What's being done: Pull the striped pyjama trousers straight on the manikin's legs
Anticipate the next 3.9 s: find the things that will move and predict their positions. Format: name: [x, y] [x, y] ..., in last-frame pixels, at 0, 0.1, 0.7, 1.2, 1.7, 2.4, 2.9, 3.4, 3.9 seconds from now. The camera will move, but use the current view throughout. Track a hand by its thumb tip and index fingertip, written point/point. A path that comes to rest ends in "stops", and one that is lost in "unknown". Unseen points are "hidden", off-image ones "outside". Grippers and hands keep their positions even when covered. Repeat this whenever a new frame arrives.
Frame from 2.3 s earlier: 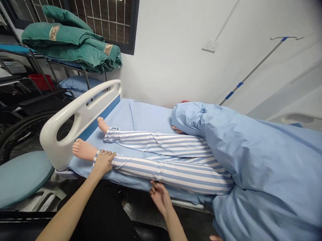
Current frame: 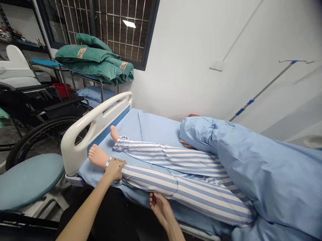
manikin leg in striped pyjama trousers: [169, 185] [169, 182] [205, 167] [191, 171] [170, 184] [172, 186] [210, 167] [191, 167] [177, 173]
left hand: [119, 172]/[125, 165] [121, 172]/[127, 165] [160, 183]/[160, 171] [145, 180]/[147, 170] [119, 174]/[126, 166] [122, 175]/[128, 166] [165, 184]/[164, 171] [146, 176]/[148, 166] [129, 170]/[134, 162]
right hand: [155, 193]/[154, 194] [160, 193]/[157, 195] [206, 184]/[205, 185] [190, 181]/[188, 190] [160, 191]/[157, 192] [170, 196]/[162, 196] [231, 188]/[212, 182] [199, 181]/[191, 182] [179, 184]/[175, 185]

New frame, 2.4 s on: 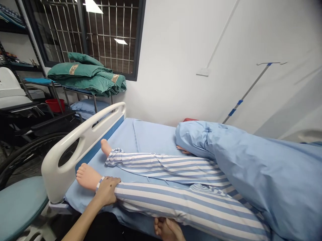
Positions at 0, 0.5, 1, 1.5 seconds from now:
manikin leg in striped pyjama trousers: [170, 203] [206, 177] [188, 179] [173, 187]
left hand: [114, 195]/[121, 183] [162, 202]/[161, 185] [140, 193]/[143, 181] [122, 188]/[128, 177]
right hand: [168, 217]/[159, 218] [229, 203]/[210, 197] [195, 197]/[187, 198] [175, 202]/[171, 204]

